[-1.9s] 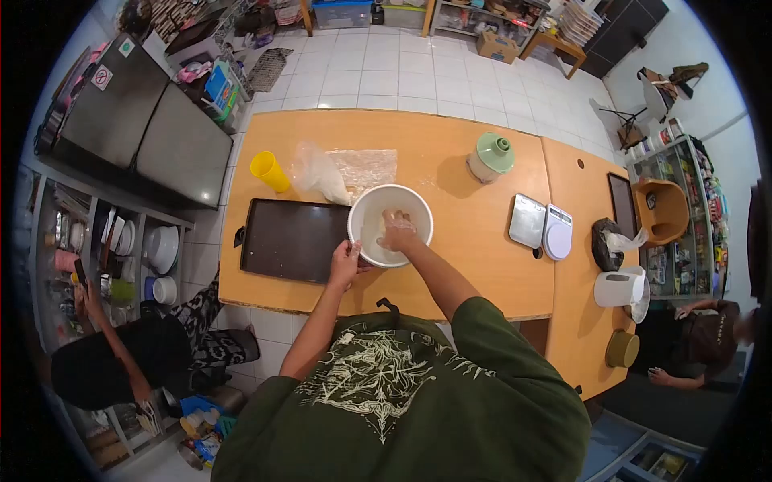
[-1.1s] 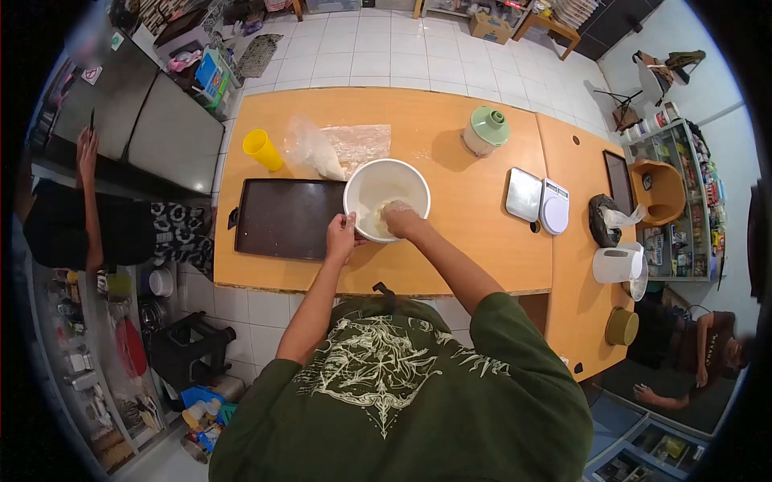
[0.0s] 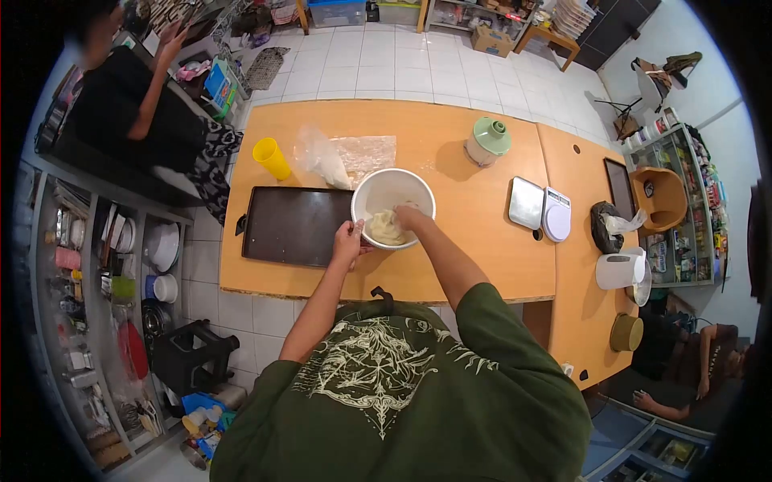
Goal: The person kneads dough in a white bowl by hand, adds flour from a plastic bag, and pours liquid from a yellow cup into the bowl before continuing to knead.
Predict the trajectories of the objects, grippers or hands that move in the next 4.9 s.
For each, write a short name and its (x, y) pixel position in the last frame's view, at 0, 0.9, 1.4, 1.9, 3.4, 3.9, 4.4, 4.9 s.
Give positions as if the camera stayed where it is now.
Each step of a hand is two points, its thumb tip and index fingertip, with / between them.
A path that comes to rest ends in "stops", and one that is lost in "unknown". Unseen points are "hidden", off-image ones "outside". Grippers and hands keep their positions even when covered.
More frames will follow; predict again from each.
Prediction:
right hand: (395, 217)/(394, 211) (381, 217)/(383, 218) (385, 203)/(389, 206) (384, 224)/(383, 220) (385, 216)/(384, 203) (390, 231)/(392, 223) (380, 212)/(390, 208) (381, 233)/(375, 210)

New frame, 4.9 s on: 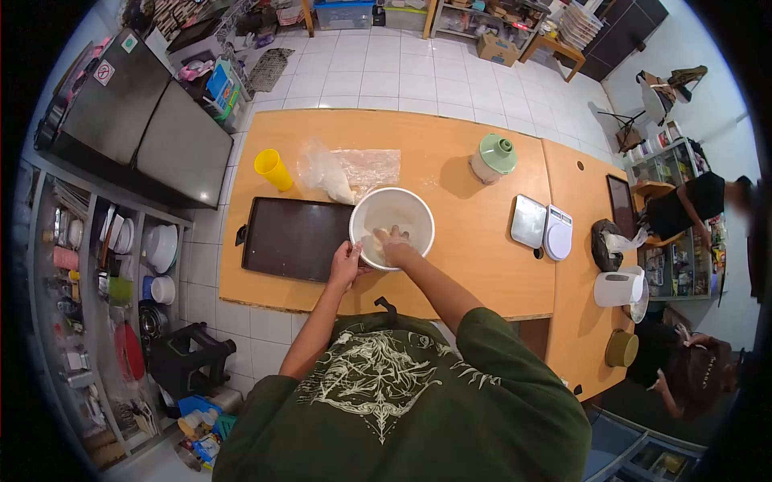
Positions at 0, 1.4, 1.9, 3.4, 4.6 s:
right hand: (383, 251)/(377, 227) (376, 255)/(383, 221) (369, 245)/(380, 224) (381, 238)/(394, 211) (380, 240)/(389, 209)

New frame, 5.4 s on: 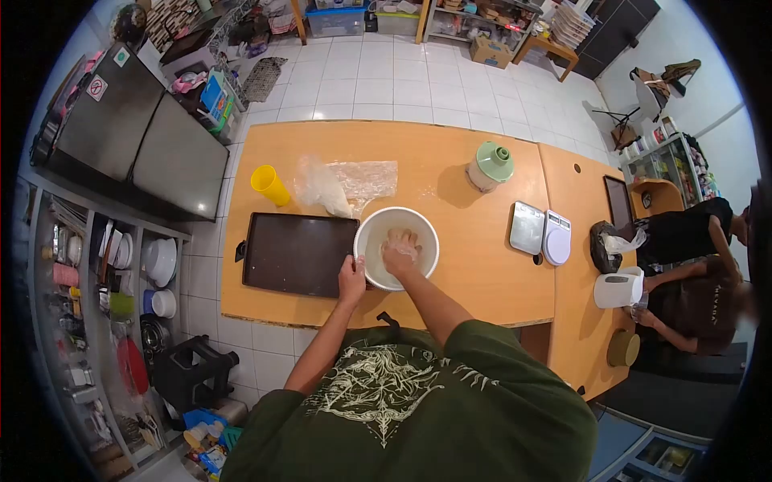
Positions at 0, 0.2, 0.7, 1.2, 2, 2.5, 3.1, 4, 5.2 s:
lump of pale dough: (396, 245) (393, 242) (387, 243) (383, 257) (389, 243) (385, 238) (383, 258) (388, 257) (382, 252)
left hand: (361, 253)/(360, 263) (362, 254)/(357, 262) (355, 226)/(350, 236) (356, 224)/(353, 236) stops
right hand: (386, 242)/(393, 232) (382, 235)/(391, 226) (388, 229)/(398, 217) (381, 239)/(384, 232) (381, 235)/(390, 228) (374, 227)/(389, 216) (376, 256)/(379, 250) (379, 227)/(384, 227) (379, 241)/(380, 245)

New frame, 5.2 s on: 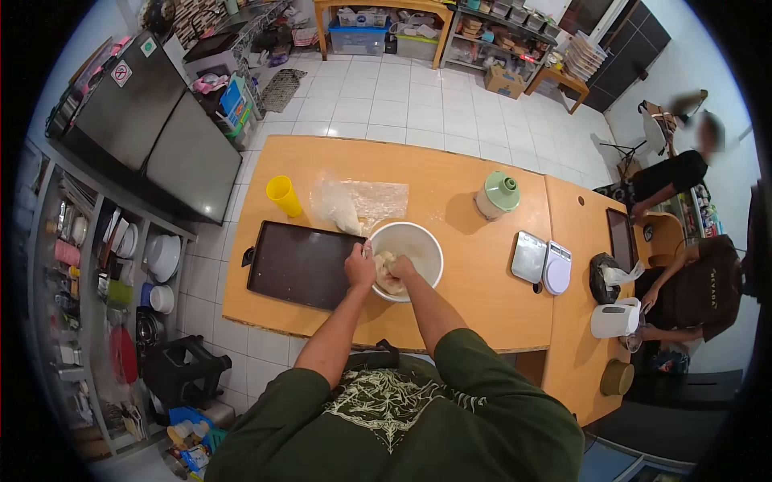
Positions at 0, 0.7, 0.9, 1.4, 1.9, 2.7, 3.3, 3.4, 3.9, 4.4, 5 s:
lump of pale dough: (387, 271) (390, 281) (390, 281) (388, 275) (393, 273) (398, 286) (397, 279) (392, 281) (391, 282) (390, 282) (397, 273)
right hand: (384, 261)/(385, 264) (386, 260)/(386, 254) (395, 272)/(396, 267) (386, 274)/(389, 271) (393, 248)/(394, 248) (406, 285)/(403, 279) (392, 274)/(394, 267) (393, 275)/(394, 265) (404, 280)/(403, 276) (395, 287)/(402, 267) (403, 277)/(403, 257)

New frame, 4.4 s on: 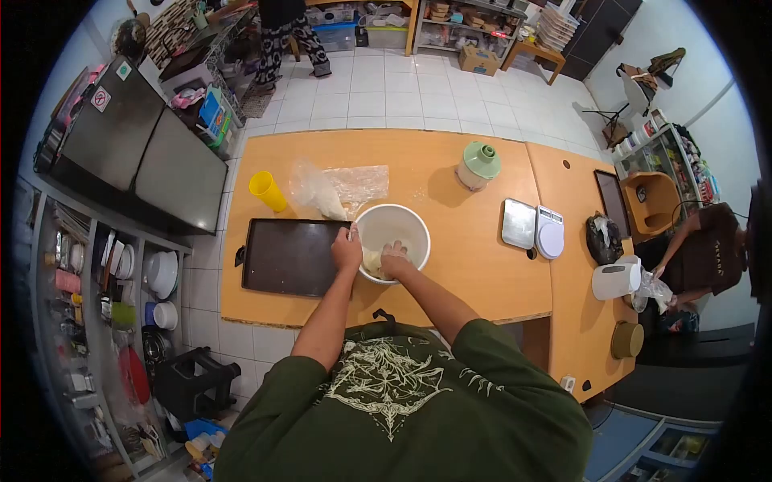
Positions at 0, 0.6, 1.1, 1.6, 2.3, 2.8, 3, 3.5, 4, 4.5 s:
lump of pale dough: (379, 261) (386, 253) (385, 260) (384, 260) (381, 252) (375, 249) (379, 251) (375, 264) (376, 244) (381, 257)
right hand: (385, 266)/(389, 246) (392, 256)/(390, 236) (391, 253)/(388, 243) (390, 263)/(382, 240) (382, 260)/(386, 242) (371, 249)/(374, 237) (377, 247)/(378, 244) (370, 270)/(386, 250) (381, 253)/(386, 235) (384, 264)/(396, 234)

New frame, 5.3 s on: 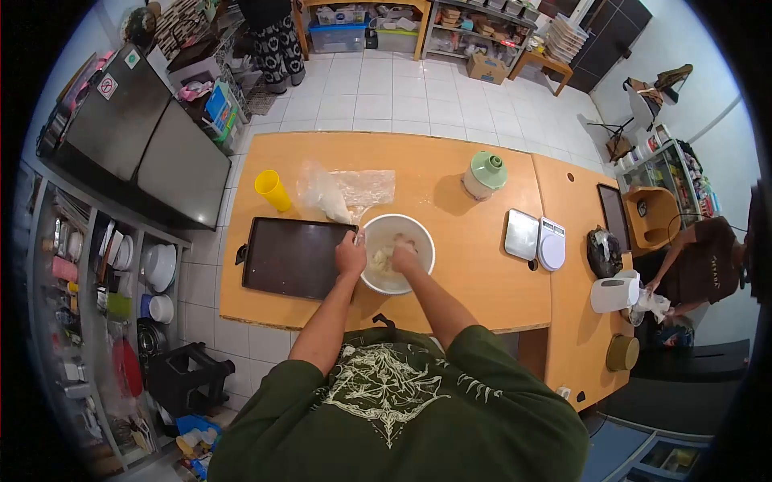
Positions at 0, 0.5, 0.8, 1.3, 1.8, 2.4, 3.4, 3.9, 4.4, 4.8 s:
lump of pale dough: (386, 257) (390, 260) (391, 255) (387, 252) (385, 254) (388, 244) (386, 245) (386, 246) (378, 243) hidden
clear plastic bag of flour: (324, 195) (324, 195) (324, 195) (324, 195) (324, 195) (324, 195) (325, 193) (323, 194) (324, 183) (342, 203)
left hand: (362, 228)/(357, 236) (362, 228)/(357, 237) (360, 228)/(356, 237) (361, 228)/(356, 237) (359, 227)/(354, 235) (360, 224)/(356, 234) (325, 189)/(311, 187) (318, 198)/(313, 194) (315, 174)/(322, 172) (324, 183)/(335, 189)
right hand: (391, 254)/(394, 240) (370, 264)/(385, 245) (380, 263)/(389, 242) (386, 256)/(390, 243) (383, 262)/(389, 237) (390, 254)/(397, 236) (383, 263)/(385, 235) (378, 254)/(383, 230) (371, 234)/(377, 211) (351, 234)/(363, 201)

